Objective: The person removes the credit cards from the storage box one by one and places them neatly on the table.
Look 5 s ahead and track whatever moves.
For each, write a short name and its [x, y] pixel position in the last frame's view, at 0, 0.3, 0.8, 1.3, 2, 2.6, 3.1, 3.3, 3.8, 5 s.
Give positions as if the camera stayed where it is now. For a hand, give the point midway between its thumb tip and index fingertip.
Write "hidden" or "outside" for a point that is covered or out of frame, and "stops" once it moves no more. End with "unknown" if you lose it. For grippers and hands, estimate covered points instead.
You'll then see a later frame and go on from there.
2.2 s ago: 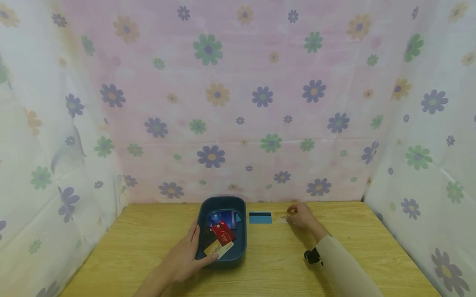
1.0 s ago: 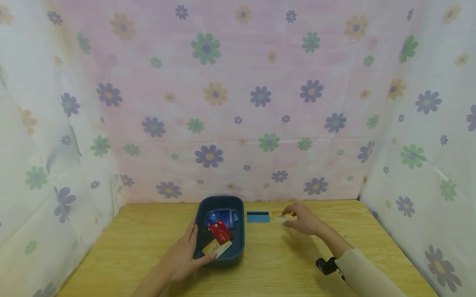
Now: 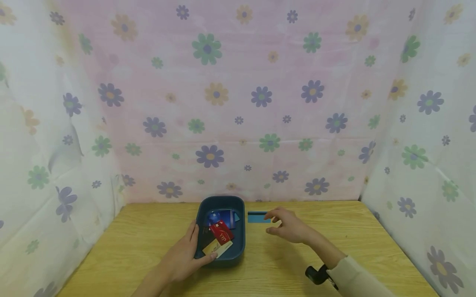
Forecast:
red VIP card: [222, 232] [222, 232] [222, 232] [222, 232] [222, 232] [218, 232] [217, 233] [219, 235] [220, 239] [221, 242]
right hand: [259, 225] [254, 225] [239, 227] [223, 231] [216, 226] [214, 228] [214, 231] [215, 234] [214, 235] [219, 242]

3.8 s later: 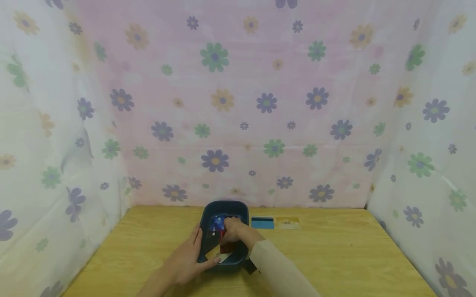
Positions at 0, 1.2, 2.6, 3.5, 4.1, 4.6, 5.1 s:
red VIP card: [224, 243] [225, 246] [229, 249] [234, 243] [245, 232] [250, 231] [258, 231]
right hand: [218, 239] [222, 246] [223, 242] [231, 233] [246, 225] [251, 225] [261, 224]

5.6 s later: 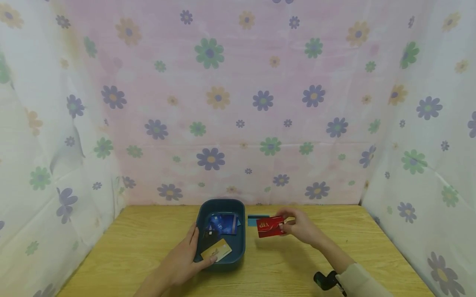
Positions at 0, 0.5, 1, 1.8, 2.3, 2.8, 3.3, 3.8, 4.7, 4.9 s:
red VIP card: [271, 226] [281, 224] [296, 222] [311, 219] stops
right hand: [273, 221] [284, 218] [298, 218] [312, 215] [311, 217] stops

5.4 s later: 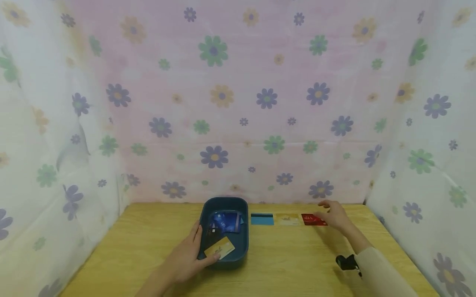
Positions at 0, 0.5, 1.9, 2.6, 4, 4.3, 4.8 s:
right hand: [310, 209] [298, 215] [260, 230] [246, 231] [220, 238] [216, 237] [216, 247]

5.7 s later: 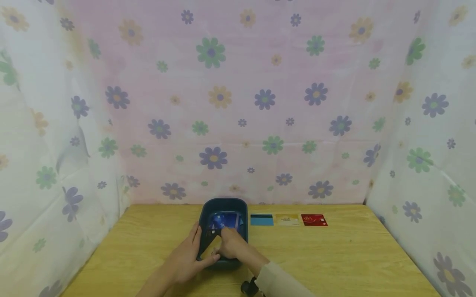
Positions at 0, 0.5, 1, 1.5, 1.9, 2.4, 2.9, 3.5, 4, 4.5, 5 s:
gold and cream card: [213, 247] [213, 246] [212, 246] [212, 246] [212, 246] [212, 244] [224, 235] [243, 228] [249, 226] [261, 225] [266, 232]
right hand: [213, 246] [210, 240] [209, 239] [209, 239] [209, 240] [209, 236] [222, 225] [243, 217] [250, 221] [262, 221] [267, 229]

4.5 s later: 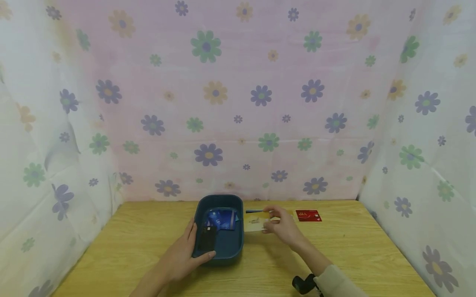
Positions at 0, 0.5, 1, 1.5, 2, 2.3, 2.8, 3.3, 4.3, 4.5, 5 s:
gold and cream card: [257, 222] [261, 229] [258, 233] [258, 232] [257, 233] [257, 232] [257, 233] [255, 230] [255, 230] [255, 230] hidden
right hand: [258, 217] [262, 226] [261, 229] [259, 228] [258, 227] [258, 227] [257, 228] [259, 226] [241, 226] [235, 227] [220, 232]

